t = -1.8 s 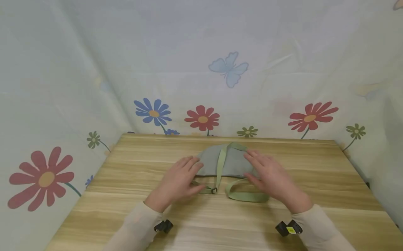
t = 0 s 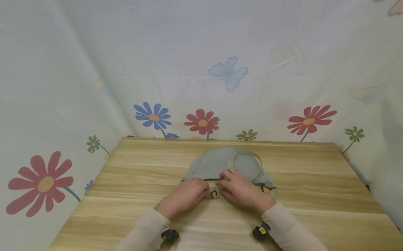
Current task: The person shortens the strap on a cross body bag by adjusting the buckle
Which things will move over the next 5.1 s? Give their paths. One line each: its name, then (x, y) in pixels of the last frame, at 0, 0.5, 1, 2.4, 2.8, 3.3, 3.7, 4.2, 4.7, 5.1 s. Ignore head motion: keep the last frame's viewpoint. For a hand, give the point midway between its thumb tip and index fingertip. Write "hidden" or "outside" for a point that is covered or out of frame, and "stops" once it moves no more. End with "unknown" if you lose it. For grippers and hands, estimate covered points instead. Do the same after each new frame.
left hand: (205, 191) (204, 182) (204, 175) (211, 178) (208, 177) stops
right hand: (215, 187) (218, 185) (217, 178) (215, 178) (218, 178) (214, 180) (220, 178) (218, 180) (217, 180) (221, 180)

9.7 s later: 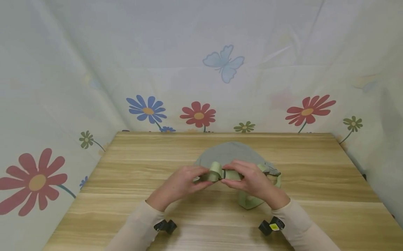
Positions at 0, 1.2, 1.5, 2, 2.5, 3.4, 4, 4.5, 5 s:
left hand: (208, 179) (194, 183) (195, 186) (185, 178) (174, 179) (208, 178) (211, 176) (212, 179) (210, 175)
right hand: (217, 175) (224, 173) (225, 172) (226, 172) (226, 172) (216, 172) (215, 175) (217, 176) (223, 175)

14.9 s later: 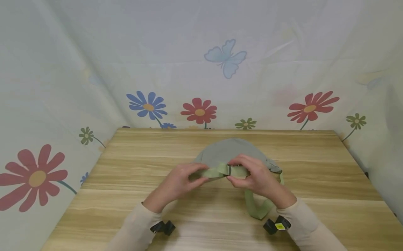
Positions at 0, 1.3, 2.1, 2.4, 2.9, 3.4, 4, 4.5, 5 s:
left hand: (205, 174) (189, 175) (214, 175) (218, 174) (211, 173) stops

